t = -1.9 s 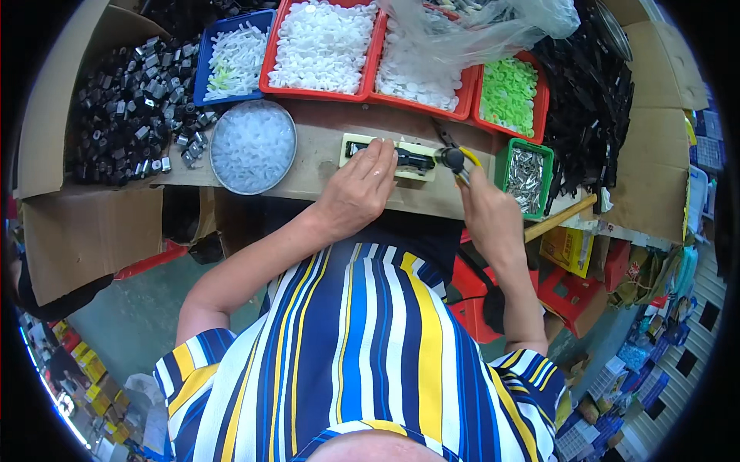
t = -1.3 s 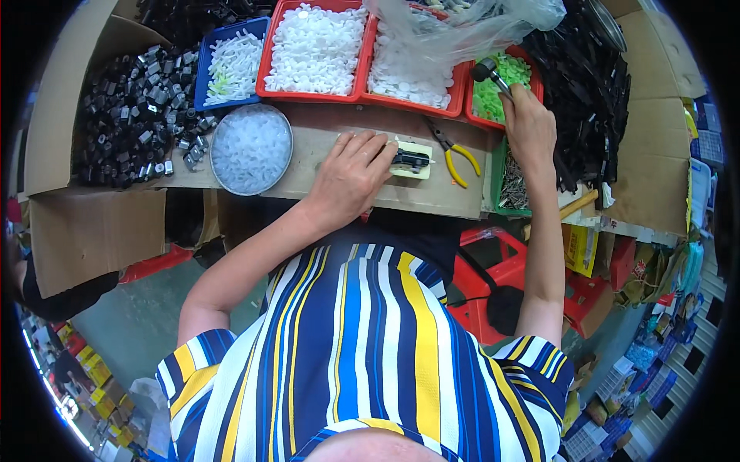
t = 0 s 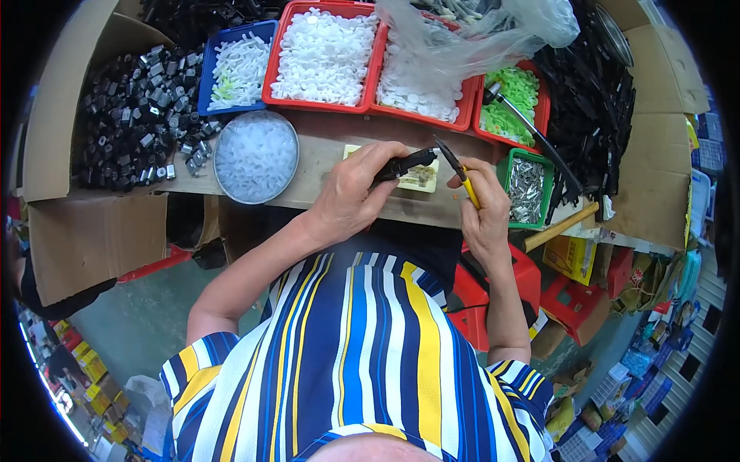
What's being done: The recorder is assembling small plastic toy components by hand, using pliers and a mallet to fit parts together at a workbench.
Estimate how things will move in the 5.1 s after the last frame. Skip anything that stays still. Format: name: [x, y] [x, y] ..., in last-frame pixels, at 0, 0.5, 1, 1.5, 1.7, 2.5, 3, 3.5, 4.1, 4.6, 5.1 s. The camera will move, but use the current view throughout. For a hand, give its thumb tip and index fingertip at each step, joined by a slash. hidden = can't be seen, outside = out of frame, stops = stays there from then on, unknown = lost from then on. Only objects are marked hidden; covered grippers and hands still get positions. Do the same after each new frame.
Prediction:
yellow-handled pliers: [460, 173] [450, 185] [446, 208] [445, 189] [443, 199] [447, 162] [454, 166] stops
assembled black toy mechanism: [399, 165] [398, 174] [398, 207] [400, 175] [397, 181] hidden hidden hidden hidden hidden hidden
small silver and black gearbox: hidden hidden hidden hidden hidden hidden hidden [192, 164] [241, 172] [326, 170] [346, 173]
black plastic housing half: hidden hidden hidden hidden hidden hidden hidden hidden [360, 79] [385, 166] [378, 166]
left hand: [392, 183]/[403, 153] [413, 184]/[411, 161] [410, 189]/[416, 221] [409, 184]/[416, 178] [408, 193]/[413, 176] [203, 178]/[194, 162] [203, 168]/[203, 149] [201, 166]/[196, 147] [249, 184]/[245, 153] [334, 185]/[330, 159] [343, 179]/[349, 159]
right hand: [469, 198]/[458, 185] [455, 202]/[453, 196] [455, 216]/[454, 213] [462, 213]/[452, 189] [450, 220]/[447, 203] [460, 181]/[463, 157] outside outside [401, 82]/[384, 65] [415, 165]/[410, 156] [406, 166]/[401, 156]

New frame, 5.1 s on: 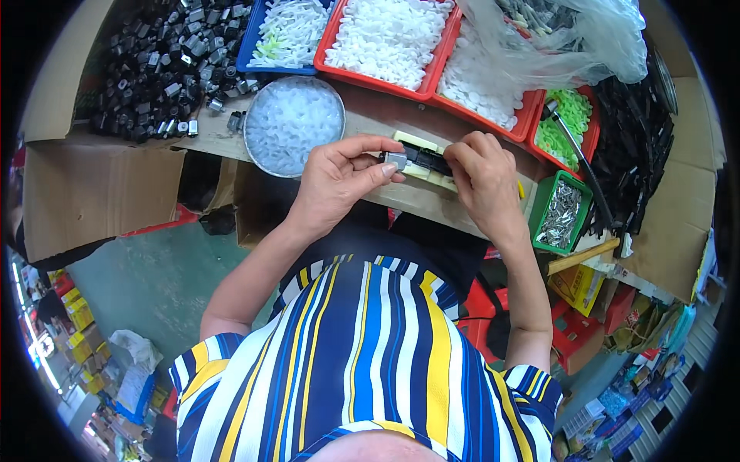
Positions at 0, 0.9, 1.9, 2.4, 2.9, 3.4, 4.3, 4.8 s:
small silver and black gearbox: [394, 162] [411, 154] stops
black plastic housing half: [428, 161] [433, 160] [443, 163] stops
white plastic gear: hidden hidden hidden hidden [447, 117] [447, 151] [434, 162] [429, 160]
small metal pin: hidden hidden hidden [562, 209] [475, 136] [450, 149] [436, 162] [431, 160]
left hand: [390, 167]/[399, 147] [407, 152]/[406, 145] [415, 67]/[414, 61] [420, 61]/[427, 49] [438, 120]/[437, 110] [437, 157]/[438, 149] [423, 176]/[431, 149] [407, 182]/[425, 160]
right hand: [453, 166]/[451, 155] [418, 169]/[427, 150] [559, 217]/[563, 217] [564, 212]/[568, 214] [487, 141]/[488, 133] [456, 149]/[457, 143] [439, 168]/[444, 159] [438, 164]/[441, 156]

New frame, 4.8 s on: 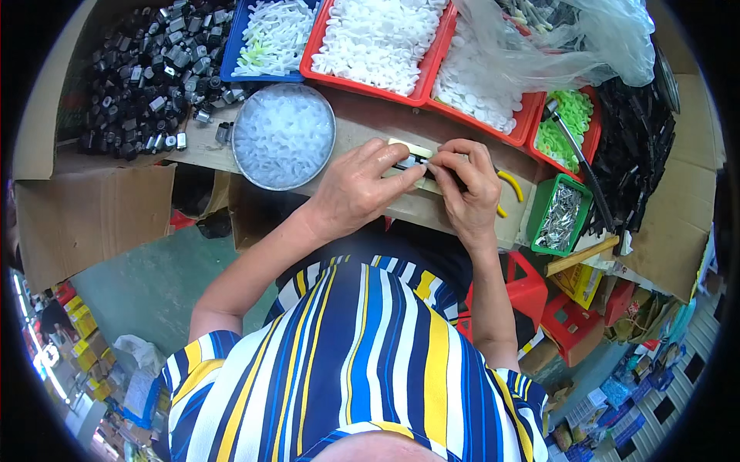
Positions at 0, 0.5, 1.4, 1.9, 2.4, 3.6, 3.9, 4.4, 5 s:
white plastic cam wheel: hidden hidden hidden [505, 111] [486, 148] [440, 172] [423, 167] [426, 169] hidden
small metal pin: hidden hidden hidden [536, 172] [491, 155] [444, 174] [428, 171] [429, 172] hidden
left hand: [402, 188]/[420, 166] [398, 190]/[416, 171] [481, 107]/[486, 99] [495, 111]/[503, 105] [482, 150]/[490, 139] [428, 181]/[441, 153] [404, 194]/[421, 175] [403, 193]/[422, 177] [459, 179]/[473, 167]
right hand: [433, 169]/[436, 161] [428, 169]/[432, 162] [561, 204]/[565, 199] [537, 180]/[541, 172] [491, 159]/[501, 149] [445, 182]/[452, 174] [437, 180]/[441, 172] [438, 179]/[439, 163] [558, 209]/[564, 203]

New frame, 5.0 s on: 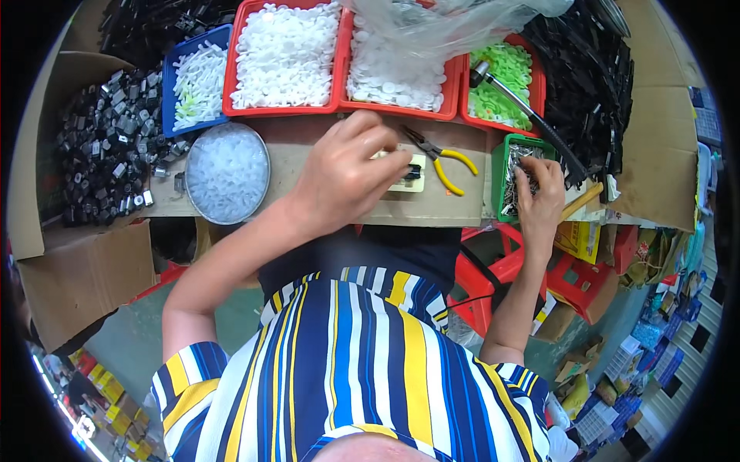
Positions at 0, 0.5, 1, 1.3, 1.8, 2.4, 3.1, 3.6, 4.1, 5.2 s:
small green plastic lever: hidden hidden hidden hidden hidden [466, 114] [452, 125] [446, 127] [443, 126] [442, 155]
small metal pin: hidden hidden [518, 159] [517, 156] [516, 160] [468, 130] [454, 136] [445, 134] [443, 136] [446, 149]
left hand: [396, 170]/[404, 154] [474, 105]/[466, 98] [469, 99]/[472, 97] [469, 103]/[471, 98] [469, 98]/[466, 95] [466, 105]/[465, 108] [445, 125]/[440, 121] [439, 124]/[432, 118] [431, 123]/[431, 119] [435, 152]/[441, 137]
right hand: [522, 171]/[526, 163] [524, 166]/[527, 164] [522, 163]/[527, 161] [520, 162]/[525, 159] [520, 164]/[526, 162] [475, 136]/[481, 133] [456, 146]/[464, 142] [445, 145]/[453, 141] [445, 144]/[452, 142] [447, 165]/[452, 156]

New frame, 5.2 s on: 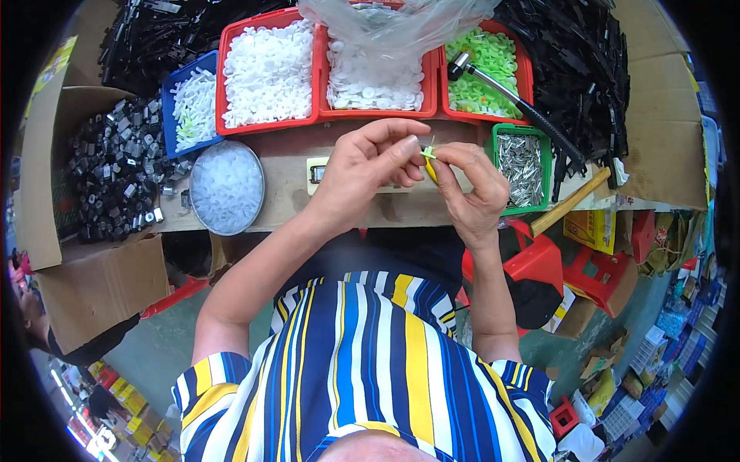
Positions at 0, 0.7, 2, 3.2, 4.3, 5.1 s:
small green plastic lever: [428, 152] [395, 169] [361, 176] stops
small metal pin: [431, 146] [400, 168] [366, 175] hidden hidden hidden
left hand: [418, 150]/[425, 134] [392, 176]/[398, 152] [353, 190]/[354, 173] [349, 195]/[356, 178] [197, 97]/[191, 87] [179, 92]/[175, 90]
right hand: [435, 162]/[437, 152] [411, 175]/[409, 163] [376, 179]/[375, 172] [384, 77]/[381, 69] outside [443, 14]/[453, 10]

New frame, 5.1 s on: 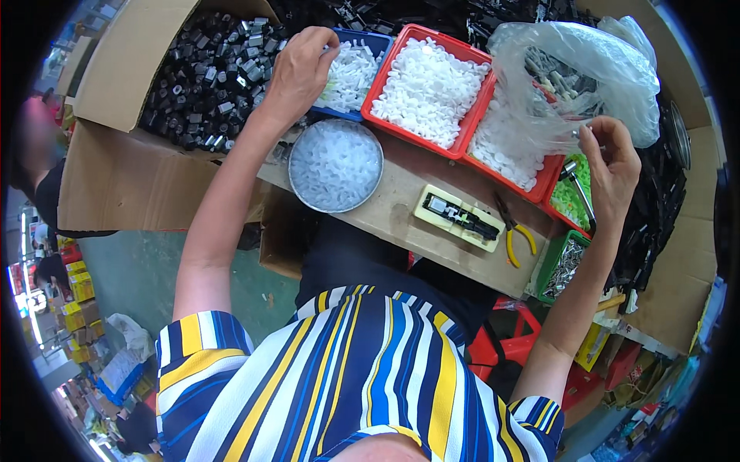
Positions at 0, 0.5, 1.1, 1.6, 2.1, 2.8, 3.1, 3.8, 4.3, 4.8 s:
gray plastic lever: [579, 132] [565, 169] [494, 187] [466, 199] [471, 212] [488, 229] stops
small white plastic tube: [327, 47] hidden hidden [389, 169] [447, 194] [468, 218] stops
left hand: [335, 50]/[332, 45] [347, 140]/[355, 132] [353, 155]/[359, 147] [370, 172]/[376, 161] [435, 197]/[439, 186] [457, 221]/[469, 207] [456, 222]/[465, 204] [462, 224]/[464, 216] [461, 224]/[469, 217] [458, 221]/[465, 210]
right hand: [583, 131]/[589, 131] [569, 168]/[578, 167] [505, 198]/[513, 190] [478, 210]/[482, 201] [481, 229]/[489, 221] [501, 240]/[509, 233] [501, 238]/[507, 232] [489, 239]/[496, 231] [484, 241]/[493, 234] [618, 224]/[622, 216]

